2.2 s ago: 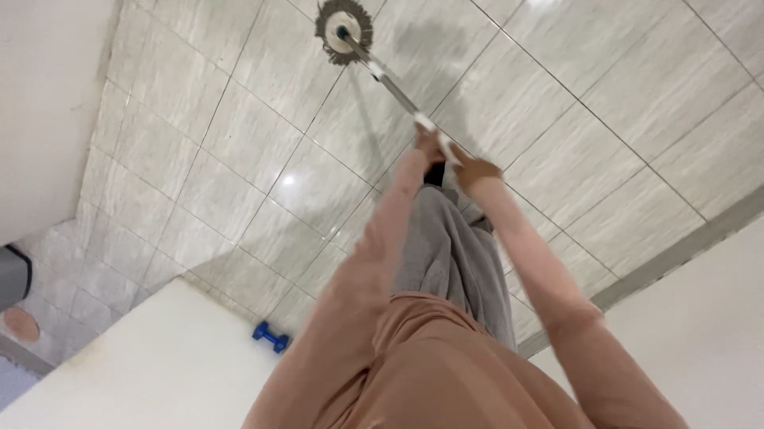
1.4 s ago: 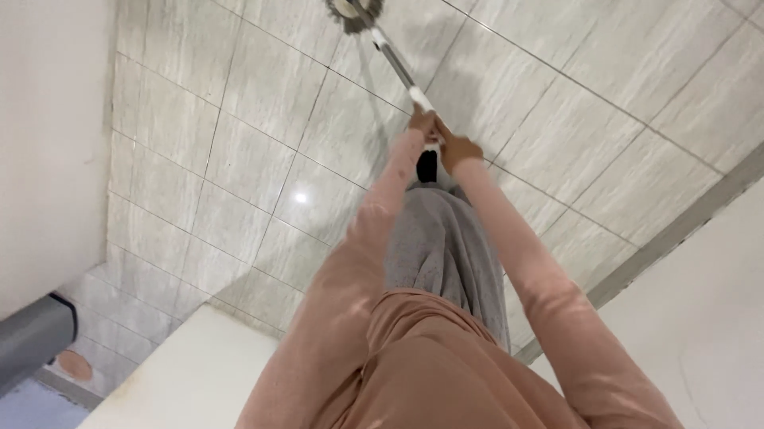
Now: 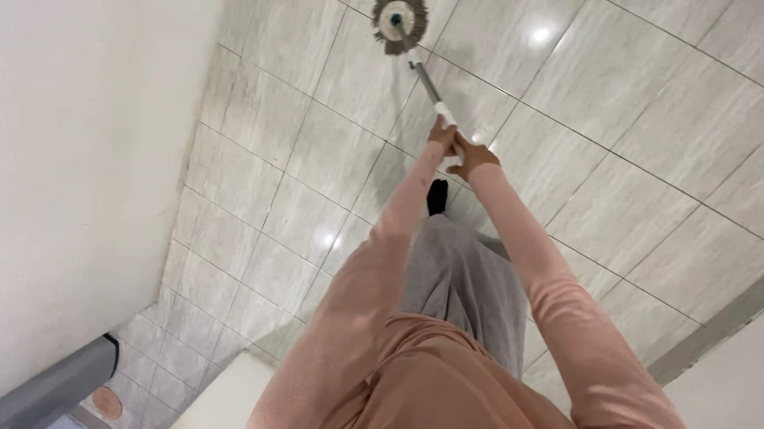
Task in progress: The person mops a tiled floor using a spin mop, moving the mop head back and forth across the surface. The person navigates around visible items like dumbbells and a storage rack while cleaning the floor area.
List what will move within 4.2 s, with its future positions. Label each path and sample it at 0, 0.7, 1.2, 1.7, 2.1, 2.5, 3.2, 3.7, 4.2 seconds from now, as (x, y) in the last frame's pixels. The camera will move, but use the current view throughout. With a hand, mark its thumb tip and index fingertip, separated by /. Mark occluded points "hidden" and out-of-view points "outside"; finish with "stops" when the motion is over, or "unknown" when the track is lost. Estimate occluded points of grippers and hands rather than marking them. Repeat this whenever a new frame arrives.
spin mop with round head: (425, 81) (456, 153) (391, 143) (251, 57) (292, 104) (310, 139) (292, 166) (248, 157) (86, 52)
left hand: (465, 126)/(445, 114) (517, 201)/(486, 186) (456, 196)/(436, 180) (308, 92)/(296, 83) (365, 150)/(368, 152) (378, 180)/(375, 178) (357, 195)/(344, 192) (311, 184)/(301, 180) (127, 76)/(137, 86)
right hand: (447, 171)/(456, 134) (512, 245)/(508, 214) (431, 233)/(435, 205) (272, 118)/(277, 98) (304, 166)/(307, 142) (343, 199)/(342, 177) (317, 236)/(315, 208) (271, 221)/(267, 197) (112, 103)/(113, 87)

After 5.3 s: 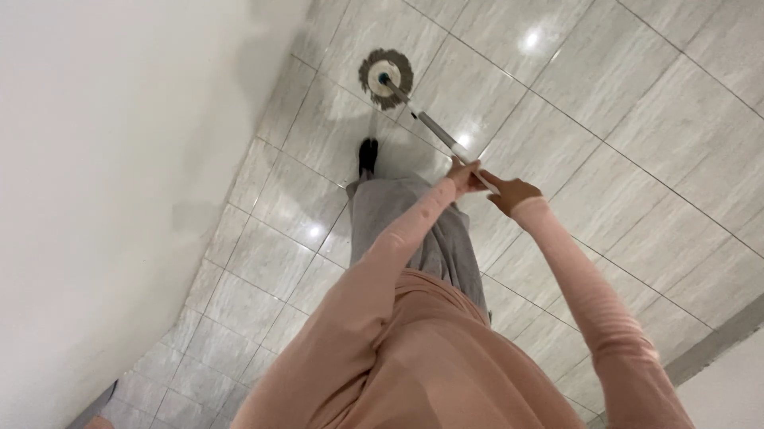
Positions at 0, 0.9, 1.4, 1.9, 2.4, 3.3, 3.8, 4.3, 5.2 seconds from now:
spin mop with round head: (431, 124) outside outside (378, 114) (382, 55) (448, 36) (432, 125) (397, 297) (299, 281)
left hand: (480, 158)/(454, 155) outside (366, 24)/(353, 19) (417, 182)/(406, 192) (418, 107)/(394, 97) (438, 106)/(431, 80) (441, 177)/(431, 154) (432, 336)/(427, 313) (338, 311)/(335, 290)
right hand: (490, 198)/(478, 170) outside (352, 64)/(363, 38) (387, 194)/(396, 171) (406, 132)/(411, 112) (424, 125)/(441, 108) (425, 212)/(437, 188) (418, 393)/(421, 368) (314, 364)/(320, 336)

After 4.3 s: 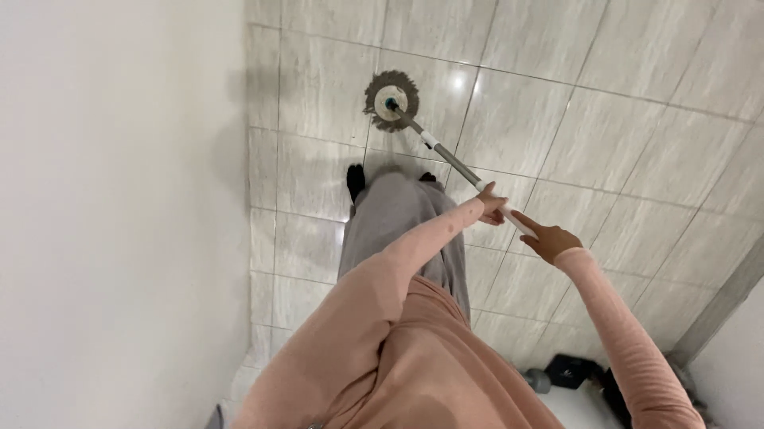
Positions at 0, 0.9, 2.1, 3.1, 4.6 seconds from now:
spin mop with round head: (449, 157) (329, 186) (298, 171) (282, 172) (261, 132)
left hand: (509, 197)/(491, 179) (386, 206)/(375, 189) (356, 186)/(335, 178) (343, 173)/(322, 171) (306, 136)/(288, 131)
right hand: (521, 237)/(513, 211) (380, 259)/(374, 229) (343, 239)/(338, 216) (339, 223)/(330, 200) (287, 193)/(284, 169)

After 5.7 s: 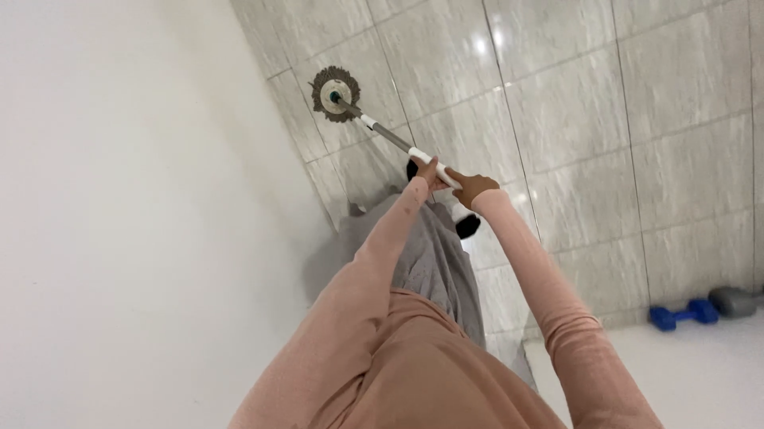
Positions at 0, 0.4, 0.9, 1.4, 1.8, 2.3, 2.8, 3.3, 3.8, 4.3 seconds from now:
spin mop with round head: (389, 136) (511, 219) (453, 113) (468, 93) (460, 77) (495, 56) (575, 62) outside (713, 89) outside
left hand: (439, 155)/(416, 158) (553, 264)/(517, 245) (479, 146)/(452, 139) (493, 161)/(467, 158) (497, 133)/(468, 137) (529, 115)/(505, 119) (588, 135)/(549, 124) (618, 58)/(597, 40) (716, 177)/(663, 156) outside
right hand: (455, 191)/(446, 168) (566, 320)/(565, 292) (481, 197)/(487, 172) (508, 182)/(510, 162) (499, 150)/(502, 133) (537, 134)/(537, 120) (623, 150)/(619, 129) (665, 76)/(657, 50) outside (740, 26)/(739, 2)

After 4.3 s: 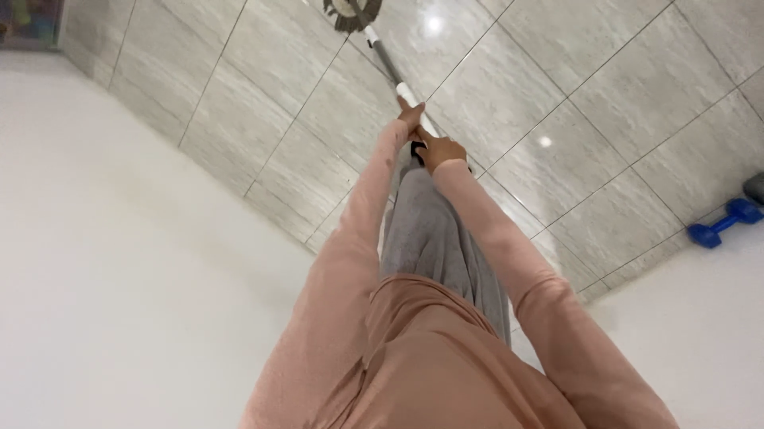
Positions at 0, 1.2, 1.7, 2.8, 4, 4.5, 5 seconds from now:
spin mop with round head: (388, 64) outside (486, 138) (478, 77) outside outside outside
left hand: (436, 99)/(400, 94) (463, 49)/(428, 35) (523, 203)/(496, 186) (528, 160)/(495, 158) outside/(753, 2) outside outside
right hand: (421, 147)/(416, 125) (447, 99)/(445, 66) (514, 252)/(514, 218) (506, 206)/(508, 165) outside outside outside

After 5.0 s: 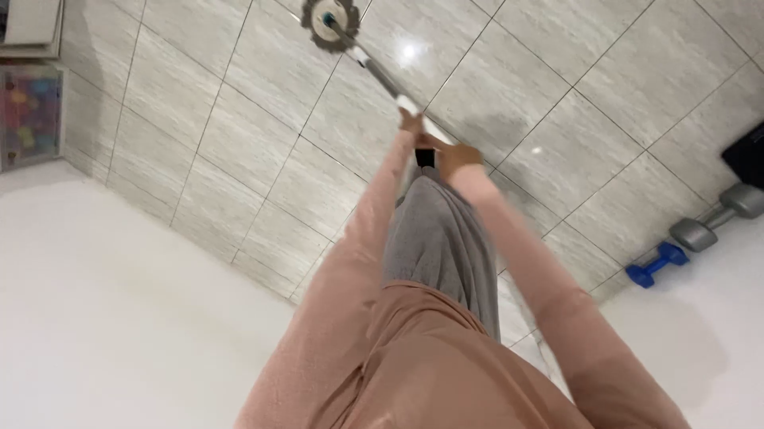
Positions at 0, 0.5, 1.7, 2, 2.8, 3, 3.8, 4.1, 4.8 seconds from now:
spin mop with round head: (384, 80) (482, 119) (490, 74) outside (542, 12) outside outside outside outside
left hand: (424, 110)/(402, 106) (538, 172)/(501, 159) (528, 146)/(496, 139) (499, 40)/(466, 34) (591, 108)/(551, 79) (600, 67)/(558, 39) outside outside outside
right hand: (440, 157)/(426, 142) (539, 223)/(531, 199) (532, 190)/(529, 167) (492, 74)/(490, 46) (580, 142)/(578, 118) (590, 94)/(587, 69) outside outside outside

